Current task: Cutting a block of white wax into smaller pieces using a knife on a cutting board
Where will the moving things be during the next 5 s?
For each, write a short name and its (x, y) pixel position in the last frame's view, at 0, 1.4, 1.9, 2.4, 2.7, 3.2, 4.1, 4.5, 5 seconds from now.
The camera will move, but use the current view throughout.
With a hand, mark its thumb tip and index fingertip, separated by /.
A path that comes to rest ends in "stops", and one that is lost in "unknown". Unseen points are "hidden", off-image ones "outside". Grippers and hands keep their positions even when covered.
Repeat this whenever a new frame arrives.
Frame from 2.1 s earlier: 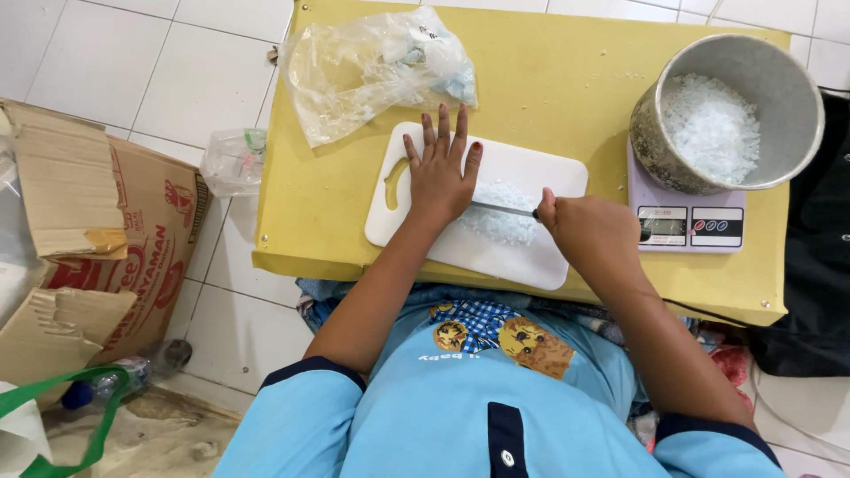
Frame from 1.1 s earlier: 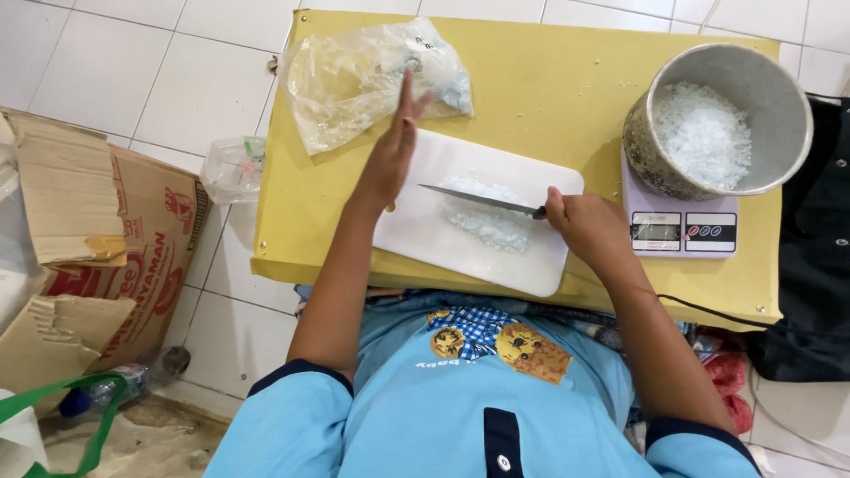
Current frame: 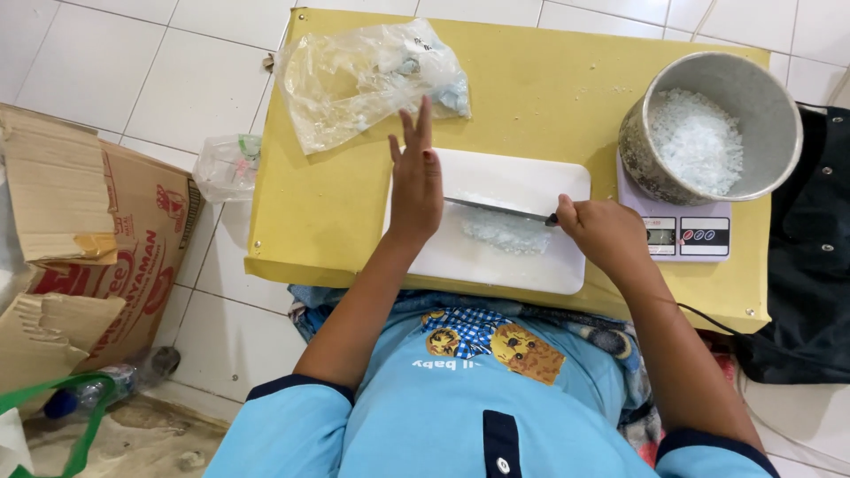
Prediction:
kitchen knife with red and black handle: (535, 216) (533, 224) (531, 229) (529, 234) (528, 233) (534, 238) (532, 232) (528, 228) (530, 237)
left hand: (430, 153)/(428, 97) (502, 164)/(491, 122) (506, 165)/(495, 120) (507, 167)/(496, 123) (503, 170)/(493, 124) (512, 171)/(501, 127) (512, 184)/(509, 131) (504, 177)/(496, 131) (509, 176)/(499, 131)
right hand: (562, 201)/(571, 233) (565, 207)/(576, 237) (564, 216)/(574, 244) (568, 224)/(576, 252) (564, 224)/(573, 252) (571, 229)/(580, 260) (569, 217)/(578, 244) (563, 213)/(574, 245) (568, 227)/(577, 255)

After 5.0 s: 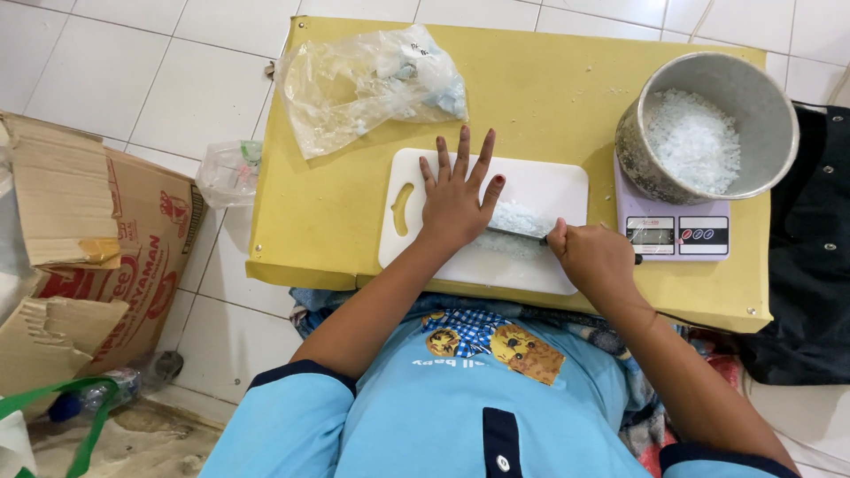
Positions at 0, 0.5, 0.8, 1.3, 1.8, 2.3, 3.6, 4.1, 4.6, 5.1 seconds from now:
kitchen knife with red and black handle: (526, 238) (527, 226) (528, 228) (530, 225) (531, 220) (531, 226) (559, 225) (541, 243) (546, 239) (559, 223)
left hand: (503, 177)/(492, 134) (501, 170)/(487, 127) (501, 173)/(485, 130) (510, 170)/(492, 122) (512, 162)/(496, 117) (504, 162)/(490, 117) (427, 184)/(410, 125) (394, 166)/(389, 122) (384, 165)/(380, 122) (399, 163)/(402, 124)
right hand: (563, 226)/(574, 255) (559, 210)/(571, 239) (559, 208)/(573, 239) (558, 209)/(572, 240) (566, 202)/(574, 237) (566, 217)/(575, 247) (582, 229)/(586, 253) (565, 228)/(577, 257) (573, 226)/(581, 265) (575, 240)/(582, 258)

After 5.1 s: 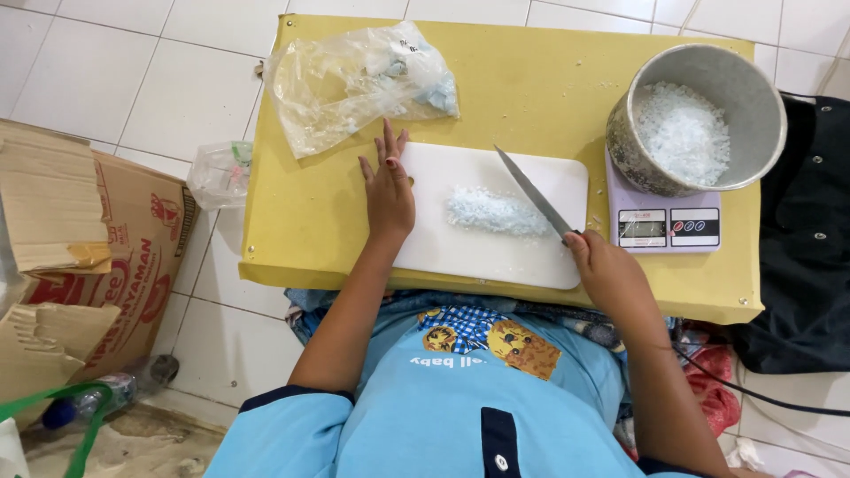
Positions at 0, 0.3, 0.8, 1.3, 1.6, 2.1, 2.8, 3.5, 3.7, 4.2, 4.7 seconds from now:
kitchen knife with red and black handle: (552, 218) (524, 220) (519, 244) (511, 174) (529, 198) (533, 246) (528, 220) (526, 230) stops
left hand: (391, 161)/(394, 121) (389, 164)/(390, 120) (382, 165)/(395, 124) (374, 165)/(375, 121) (383, 162)/(384, 120) (373, 160)/(381, 104) (499, 168)/(491, 126) (491, 170)/(486, 124) (493, 171)/(484, 127) (484, 169)/(473, 127) (488, 171)/(477, 128)
right hand: (569, 234)/(576, 252) (540, 237)/(545, 255) (542, 259)/(546, 276) (538, 182)/(541, 180) (560, 202)/(562, 200) (564, 257)/(569, 248) (554, 233)/(551, 217) (547, 241)/(559, 246) (543, 235)/(560, 243) (539, 239)/(558, 240) (540, 249)/(557, 246)

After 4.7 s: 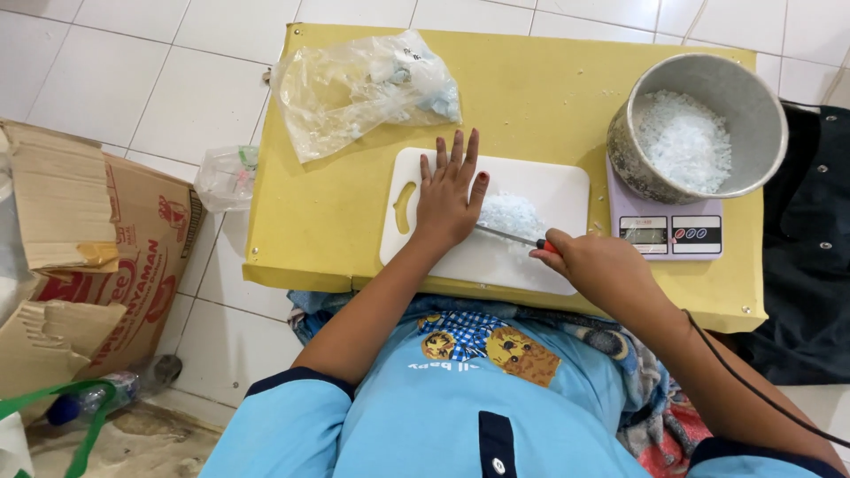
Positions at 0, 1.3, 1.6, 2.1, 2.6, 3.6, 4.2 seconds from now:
kitchen knife with red and black handle: (523, 240) (516, 232) (517, 233) (521, 226) (523, 218) stops
left hand: (488, 178)/(477, 135) (470, 177)/(458, 138) (477, 177)/(462, 138) (476, 171)/(459, 133) (474, 171)/(458, 132) (493, 156)/(477, 111) (485, 160)/(473, 125)
right hand: (540, 255)/(556, 252) (536, 245)/(553, 237) (538, 247)/(551, 238) (542, 214)/(554, 231) (546, 199)/(562, 218) (560, 199)/(575, 229) (557, 199)/(576, 231)

